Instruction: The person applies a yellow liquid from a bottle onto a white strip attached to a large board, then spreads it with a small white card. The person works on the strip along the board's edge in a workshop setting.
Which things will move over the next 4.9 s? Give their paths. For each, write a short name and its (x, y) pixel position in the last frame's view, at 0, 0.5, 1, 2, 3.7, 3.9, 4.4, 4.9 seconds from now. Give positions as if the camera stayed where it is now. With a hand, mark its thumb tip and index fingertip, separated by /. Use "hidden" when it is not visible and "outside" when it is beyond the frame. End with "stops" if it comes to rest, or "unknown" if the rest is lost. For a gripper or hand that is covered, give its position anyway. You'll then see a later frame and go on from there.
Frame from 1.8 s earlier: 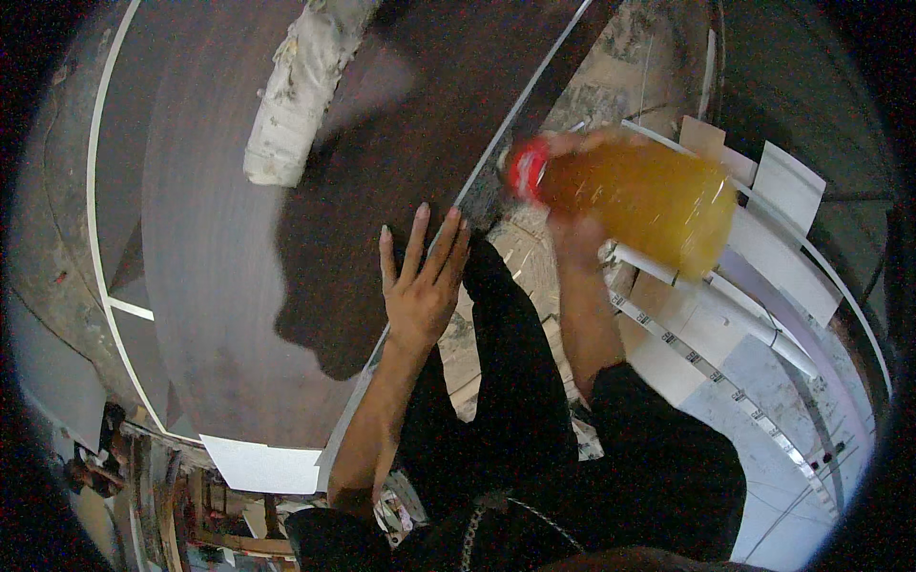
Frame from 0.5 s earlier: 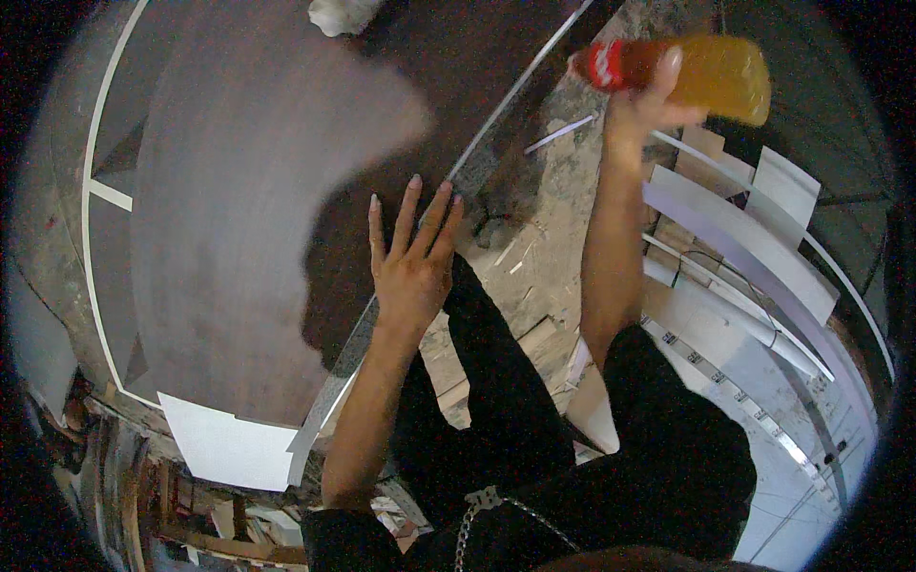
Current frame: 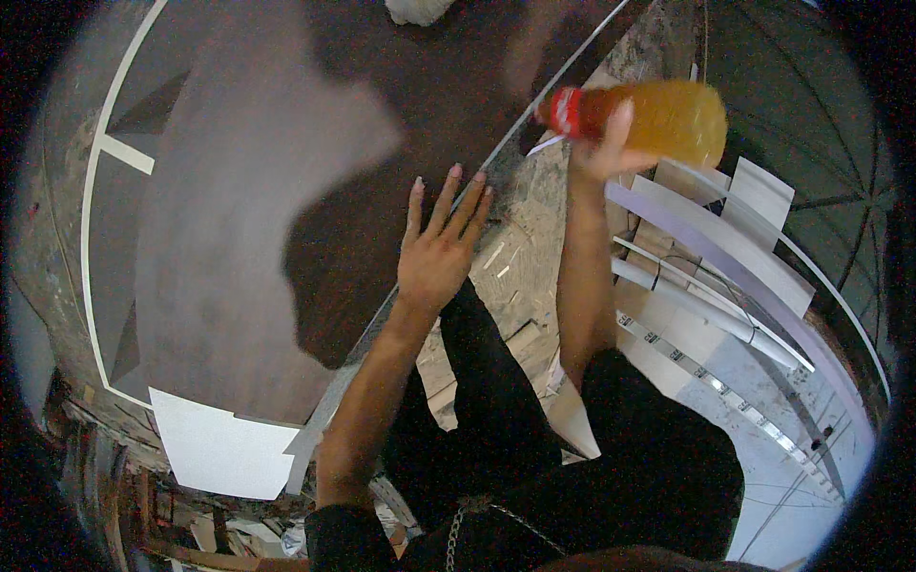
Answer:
plastic bottle of yellow liquid with red label: (635, 120) (625, 195) (641, 108) (624, 120) (557, 229) (515, 306) (500, 297) (518, 271)
long dark edge-banding strip: (527, 140) (496, 177) (491, 172) (498, 163) (438, 238) (443, 237) (450, 223) (429, 255)
left hand: (467, 233)/(488, 194) (423, 287)/(431, 258) (428, 280)/(434, 250) (429, 278)/(433, 252) (378, 344)/(378, 329) stops
right hand: (617, 105)/(661, 101) (613, 207)/(629, 153) (637, 99)/(670, 99) (603, 105)/(663, 112) (542, 233)/(588, 202) (502, 289)/(534, 248) (473, 295)/(544, 268) (490, 283)/(556, 243)

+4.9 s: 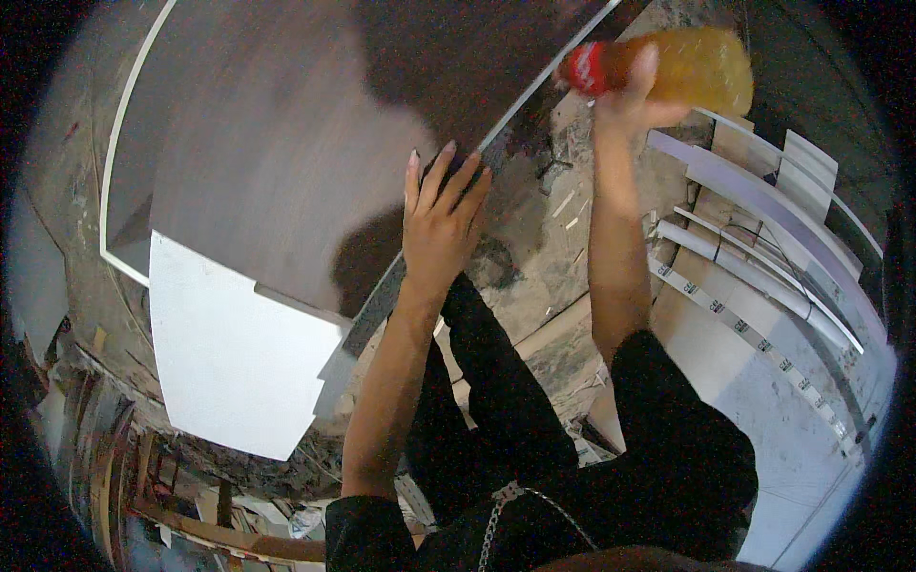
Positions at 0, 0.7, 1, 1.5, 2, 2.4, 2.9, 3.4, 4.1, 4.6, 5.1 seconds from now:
plastic bottle of yellow liquid with red label: (658, 70) (601, 171) (488, 289) (543, 223) (516, 248) (515, 231) (499, 284) (523, 287) (503, 248) (501, 266) (501, 282)
long dark edge-banding strip: (551, 89) (539, 103) (522, 119) (526, 114) (513, 130) (517, 126) (506, 142) (510, 127) (544, 113) (531, 121) (525, 132)
left hand: (478, 202)/(484, 173) (409, 284)/(409, 265) (411, 282)/(410, 265) (410, 286)/(407, 268) (410, 286)/(401, 269) (398, 302)/(384, 297) (397, 307)/(380, 300) (383, 310)/(352, 302) (379, 330)/(355, 323) (375, 341)/(353, 335) (367, 349)/(344, 340)
right hand: (643, 58)/(682, 60) (562, 135)/(620, 125) (475, 242)/(533, 205) (506, 204)/(591, 178) (476, 248)/(553, 205) (471, 233)/(549, 198) (466, 272)/(502, 214) (494, 286)/(530, 256) (536, 220)/(504, 203) (534, 239)/(501, 224) (536, 257)/(504, 243)

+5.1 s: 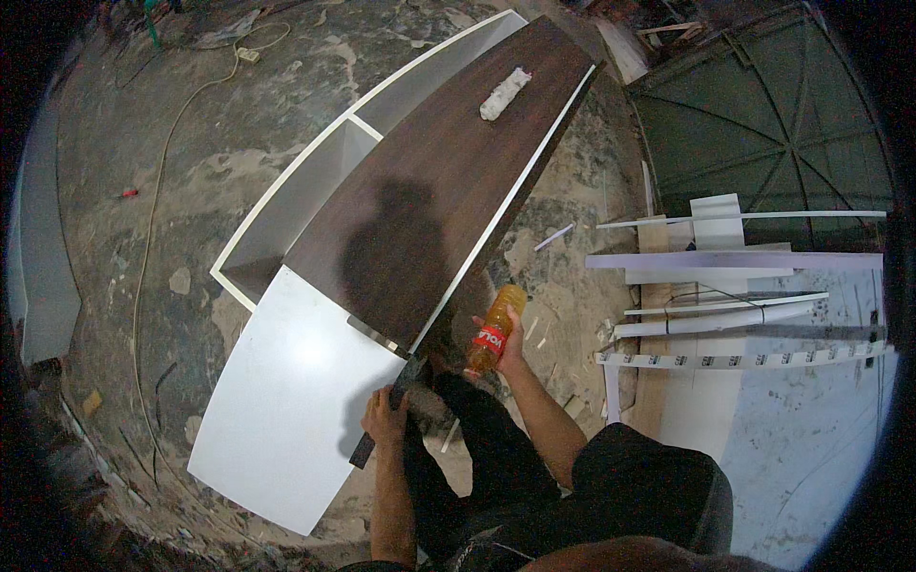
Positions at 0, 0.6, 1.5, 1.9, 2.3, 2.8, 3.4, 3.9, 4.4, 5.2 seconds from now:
plastic bottle of yellow liquid with red label: (495, 330) (500, 328) (522, 331) (553, 325) (557, 322) (566, 326) (561, 322) (530, 293) (492, 304) (472, 342)
long dark edge-banding strip: (494, 240) (486, 249) (509, 211) (512, 212) (503, 218) (505, 222) (497, 237) (478, 268) (472, 273) (466, 283)
left hand: (406, 396)/(389, 388) (410, 394)/(392, 386) (400, 396)/(379, 386) (403, 397)/(382, 383) (407, 391)/(390, 376) (412, 388)/(398, 370) (418, 386)/(405, 369) (441, 349)/(430, 341) (436, 355)/(426, 345) (429, 364)/(415, 358)
right hand: (512, 306)/(493, 308) (520, 302)/(493, 305) (553, 304)/(519, 306) (586, 301)/(552, 300) (586, 298)/(551, 300) (596, 295)/(559, 301) (591, 291)/(557, 297) (552, 286)/(539, 268) (485, 312)/(492, 279) (497, 347)/(476, 308)

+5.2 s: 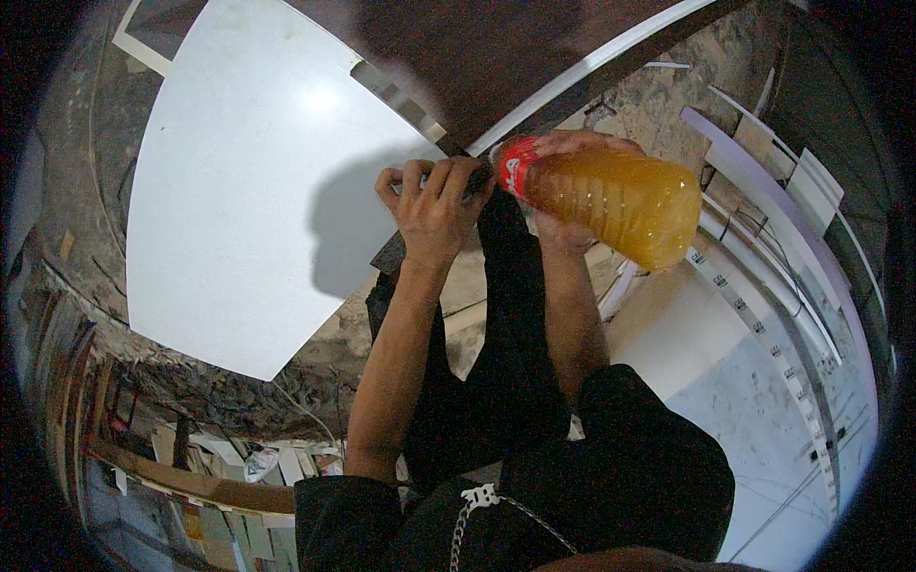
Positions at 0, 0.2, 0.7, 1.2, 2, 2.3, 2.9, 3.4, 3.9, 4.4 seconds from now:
plastic bottle of yellow liquid with red label: (601, 193) (657, 153) (664, 160) (633, 172) (645, 169) (640, 152) (681, 223) (716, 249) (734, 259) (699, 324)
long dark edge-banding strip: (608, 74) (611, 73) (608, 74) (603, 70) (621, 52) (621, 49) (625, 22) outside (612, 25) outside
left hand: (488, 178)/(469, 163) (491, 177)/(472, 156) (490, 175)/(471, 155) (491, 174)/(472, 155) (474, 191)/(462, 177) (465, 198)/(450, 184) (449, 191)/(434, 173) (424, 191)/(406, 164) (422, 206)/(398, 173) (603, 445)/(459, 396)
right hand: (646, 233)/(628, 133) (660, 192)/(650, 117) (667, 191)/(653, 120) (666, 181)/(645, 127) (706, 172)/(668, 135) (703, 148)/(651, 113) (755, 232)/(706, 197) (780, 265)/(749, 232) (791, 265)/(756, 234) (704, 165)/(646, 182)

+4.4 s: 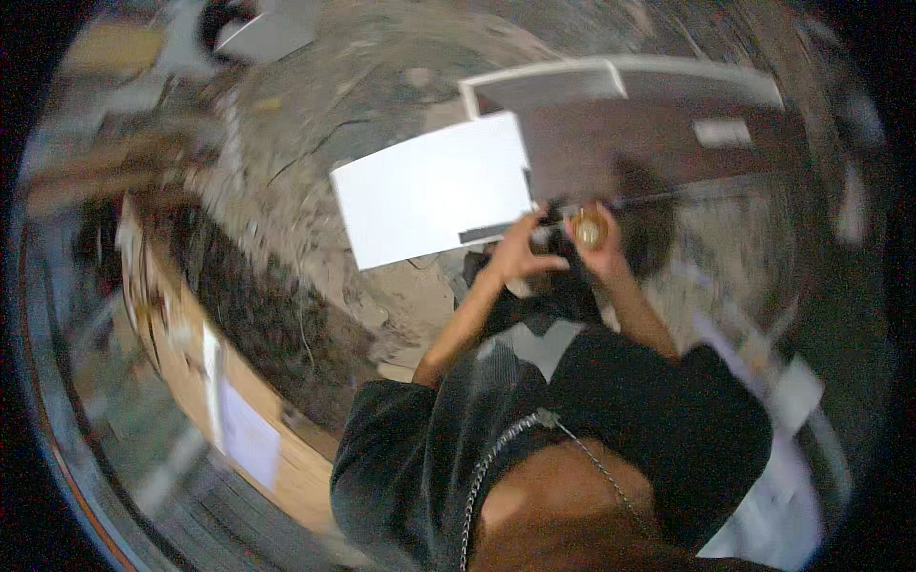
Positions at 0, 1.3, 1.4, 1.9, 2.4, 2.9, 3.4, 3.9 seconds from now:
plastic bottle of yellow liquid with red label: (590, 229) (264, 487) (279, 482) stops
long dark edge-banding strip: (658, 199) (658, 199) (658, 199) (658, 199) (609, 242) (623, 265) (595, 292) (463, 368)
left hand: (557, 268)/(540, 214) (244, 451)/(248, 460) (256, 418)/(258, 427) (372, 350)/(353, 346) (473, 273)/(471, 252) (432, 328)/(434, 311) (383, 413)/(379, 399) (388, 519)/(378, 509)
right hand: (602, 213)/(589, 214) (480, 293)/(494, 287) (515, 289)/(528, 279) (617, 299)/(618, 300) (686, 256)/(676, 257) (717, 265)/(695, 246) (776, 255)/(754, 223) (747, 209)/(655, 172)

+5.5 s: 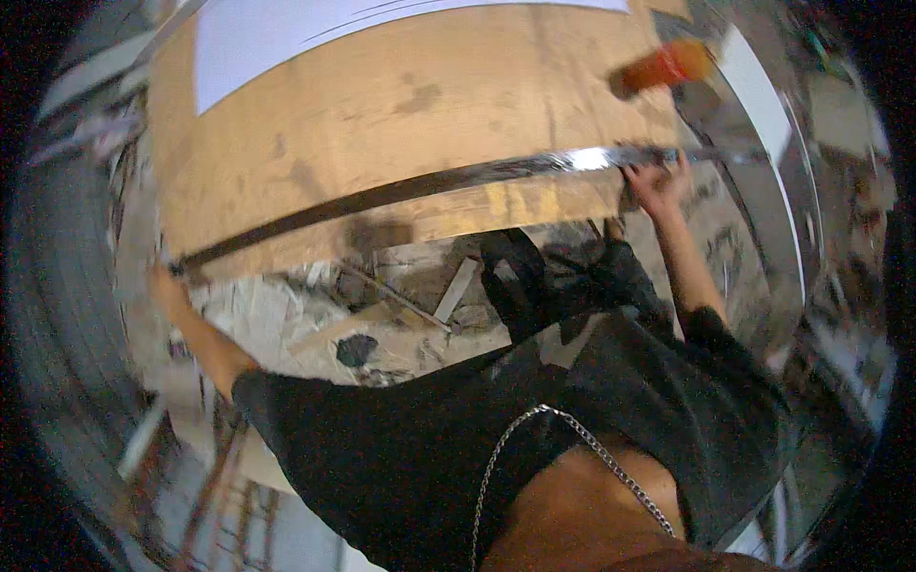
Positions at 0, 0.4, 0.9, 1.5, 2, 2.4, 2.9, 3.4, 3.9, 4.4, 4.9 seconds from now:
long dark edge-banding strip: (465, 176) (516, 177) (626, 163) stops
clear cup of yellow glue: hidden hidden hidden hidden hidden hidden hidden hidden hidden (822, 90) (864, 184)
left hand: (170, 275)/(156, 258) (251, 256)/(225, 249) (597, 273)/(579, 255) (730, 249)/(714, 240) (745, 133)/(749, 144) (697, 100)/(706, 104) (650, 98)/(645, 103) (749, 54)/(742, 62) unknown
right hand: (680, 151)/(645, 141) (636, 158)/(606, 155) (672, 322)/(667, 314) (724, 310)/(718, 301) (751, 183)/(746, 175) (760, 118)/(755, 114) outside unknown

